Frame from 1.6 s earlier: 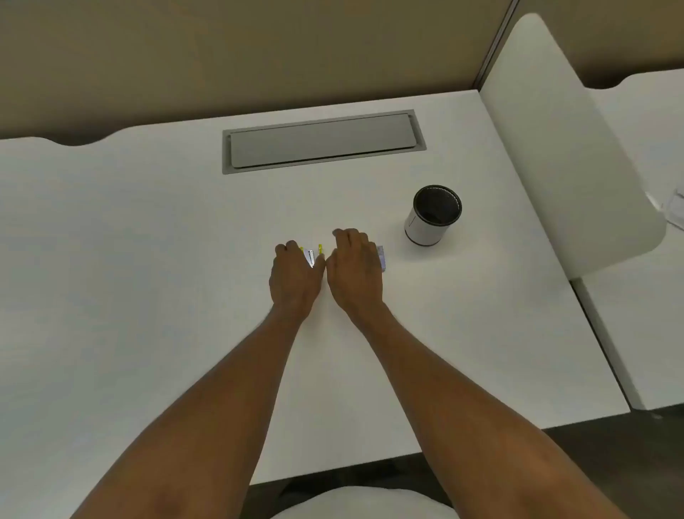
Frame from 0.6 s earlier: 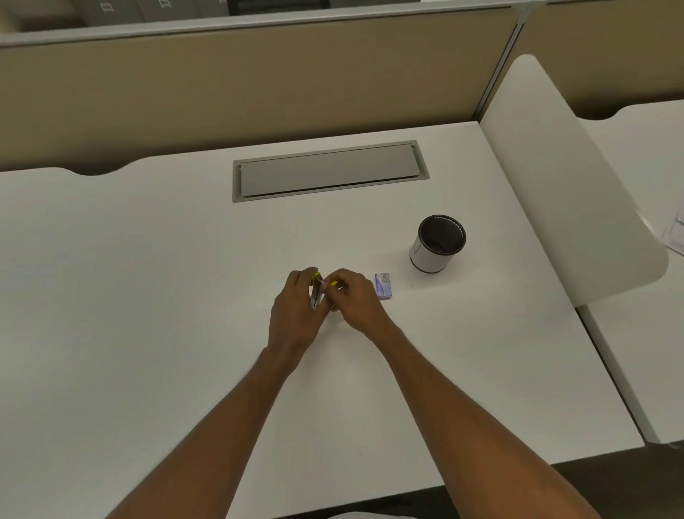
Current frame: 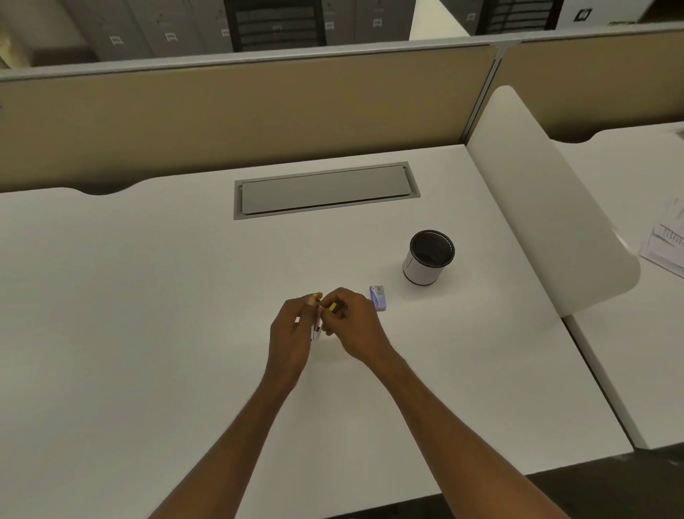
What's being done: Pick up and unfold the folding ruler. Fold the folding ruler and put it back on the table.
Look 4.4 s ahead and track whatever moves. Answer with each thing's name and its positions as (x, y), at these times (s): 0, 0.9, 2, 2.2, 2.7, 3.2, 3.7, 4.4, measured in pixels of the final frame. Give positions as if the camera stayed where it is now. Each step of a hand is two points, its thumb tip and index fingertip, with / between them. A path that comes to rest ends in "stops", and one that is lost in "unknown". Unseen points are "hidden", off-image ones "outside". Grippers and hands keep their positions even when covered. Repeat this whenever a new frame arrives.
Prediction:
hinged metal stapler with yellow tips: (318, 318) (329, 347) (358, 369) (365, 372) (368, 382) (375, 393) (363, 383) (357, 381)
left hand: (307, 299)/(320, 295) (310, 314)/(328, 321) (367, 342)/(382, 348) (370, 343)/(385, 347) (371, 355)/(389, 356) (375, 361)/(391, 365) (363, 357)/(375, 363) (359, 350)/(373, 354)
right hand: (322, 307)/(325, 308) (334, 332)/(338, 340) (385, 319)/(380, 307) (383, 318)/(382, 309) (375, 333)/(370, 331) (375, 356)/(363, 345) (360, 388)/(365, 336) (373, 358)/(372, 355)

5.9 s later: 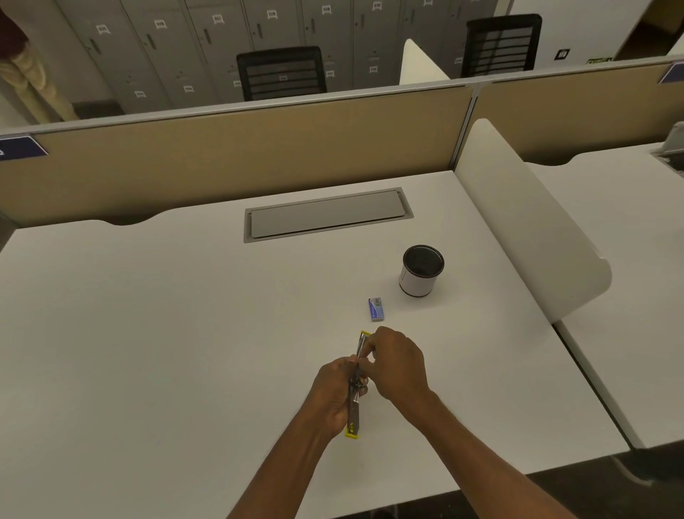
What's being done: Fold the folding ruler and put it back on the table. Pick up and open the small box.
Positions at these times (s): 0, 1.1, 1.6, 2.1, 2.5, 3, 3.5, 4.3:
hinged metal stapler with yellow tips: (356, 384) (354, 354) (361, 338) (355, 334) (352, 335) (340, 345) (335, 345) (334, 343)
left hand: (356, 364)/(367, 368) (357, 332)/(367, 334) (364, 315)/(376, 317) (357, 312)/(369, 313) (358, 314)/(369, 315) (347, 323)/(353, 328) (338, 333)/(333, 334) (341, 311)/(324, 323)
right hand: (361, 354)/(366, 350) (397, 293)/(394, 287) (428, 256)/(423, 253) (417, 268)/(417, 261) (409, 248)/(405, 250) (347, 307)/(348, 299) (339, 313)/(340, 303) (369, 315)/(371, 293)

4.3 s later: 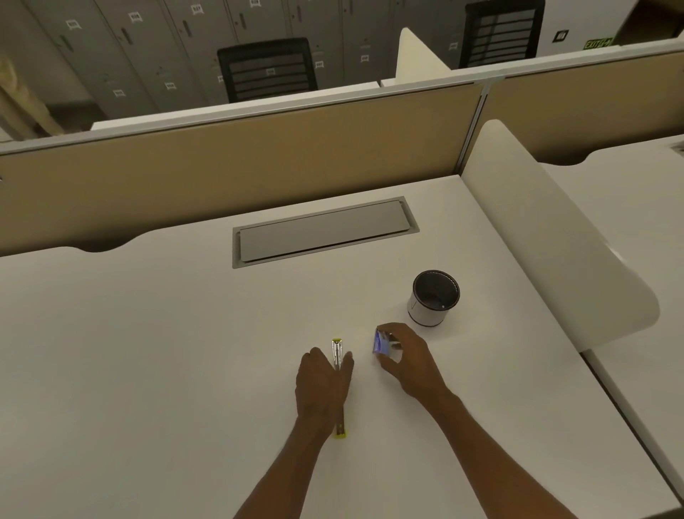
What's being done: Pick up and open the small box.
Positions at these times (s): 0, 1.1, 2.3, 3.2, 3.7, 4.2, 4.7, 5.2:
hinged metal stapler with yellow tips: (339, 387) (352, 466) stops
small blue and white box: (384, 342) (364, 365) (357, 369) (359, 375) (357, 379) (359, 376) (361, 381) (362, 383)
left hand: (346, 352)/(326, 365) (360, 353)/(356, 344) (375, 370)/(366, 340) (376, 377)/(370, 347) (373, 385)/(373, 355) (373, 382)/(372, 352) (377, 382)/(369, 351) (380, 384)/(366, 359)
right hand: (377, 356)/(378, 330) (383, 357)/(382, 338) (386, 349)/(386, 340) (389, 387)/(381, 371) (397, 377)/(382, 364) (414, 344)/(405, 350) (389, 355)/(394, 357) (389, 364)/(384, 357)

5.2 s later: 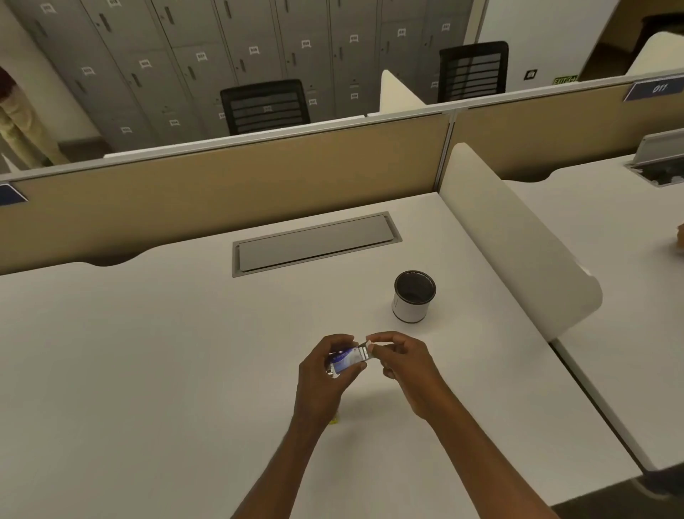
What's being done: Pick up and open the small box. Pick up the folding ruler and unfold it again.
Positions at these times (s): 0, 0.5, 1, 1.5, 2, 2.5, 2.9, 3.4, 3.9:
hinged metal stapler with yellow tips: (333, 415) (333, 415) (333, 415) (333, 415) (333, 415) (333, 415) (333, 415) (325, 346) (318, 350)
small blue and white box: (346, 360) (353, 362) (353, 372) (377, 374) (383, 340) stops
left hand: (363, 363)/(351, 341) (368, 366)/(357, 345) (372, 376)/(363, 353) (382, 390)/(376, 360) (392, 352)/(380, 334) (377, 336)/(360, 316) (344, 366)/(320, 365) (322, 368)/(321, 370) (328, 351)/(330, 352)
right hand: (371, 344)/(366, 338) (366, 359)/(360, 354) (366, 372)/(364, 374) (378, 354)/(375, 361) (418, 371)/(409, 366) (407, 362)/(404, 355) (378, 350)/(377, 345) (367, 349)/(365, 340) (358, 338)/(356, 334)

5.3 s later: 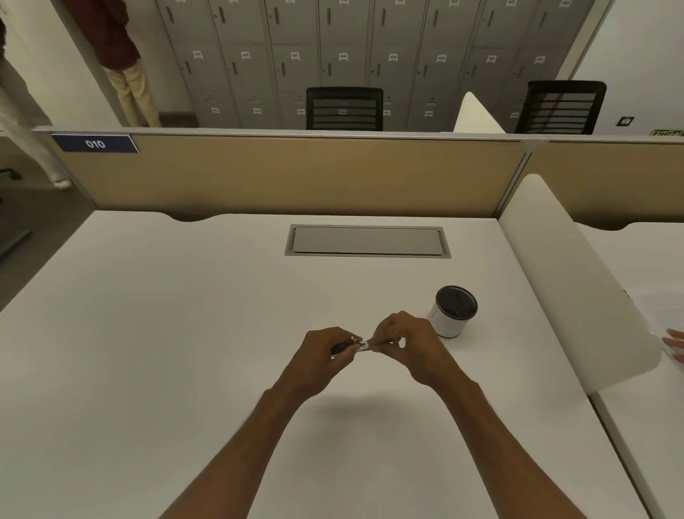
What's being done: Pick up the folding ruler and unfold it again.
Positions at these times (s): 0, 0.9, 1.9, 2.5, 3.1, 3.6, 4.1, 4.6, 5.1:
hinged metal stapler with yellow tips: (361, 346) (367, 354) (379, 350) (378, 351) (376, 359) (380, 367) stops
left hand: (352, 345)/(358, 341) (359, 351)/(362, 349) (370, 351)/(376, 340) (370, 354)/(375, 348) (370, 360)/(372, 353) (358, 385)/(366, 362) (372, 353)/(378, 348) (377, 360)/(380, 343) (377, 355)/(378, 341)
right hand: (372, 348)/(368, 342) (369, 352)/(376, 346) (390, 344)/(386, 340) (380, 344)/(385, 335) (378, 353)/(386, 339) (390, 356)/(404, 341) (372, 358)/(382, 336) (367, 365)/(368, 350) (366, 360)/(374, 349)

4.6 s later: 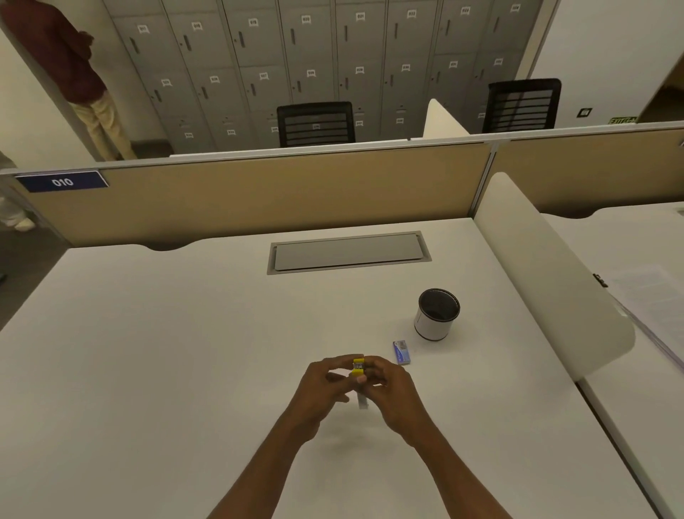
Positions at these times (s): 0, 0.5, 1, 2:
hinged metal stapler with yellow tips: (360, 382) (362, 381) (367, 357) (362, 350)
left hand: (364, 372)/(366, 355) (364, 367)/(364, 353) (361, 351)/(361, 341) (347, 356)/(355, 358)
right hand: (356, 379)/(355, 363) (353, 374)/(361, 361) (358, 349)/(373, 346) (357, 350)/(365, 349)

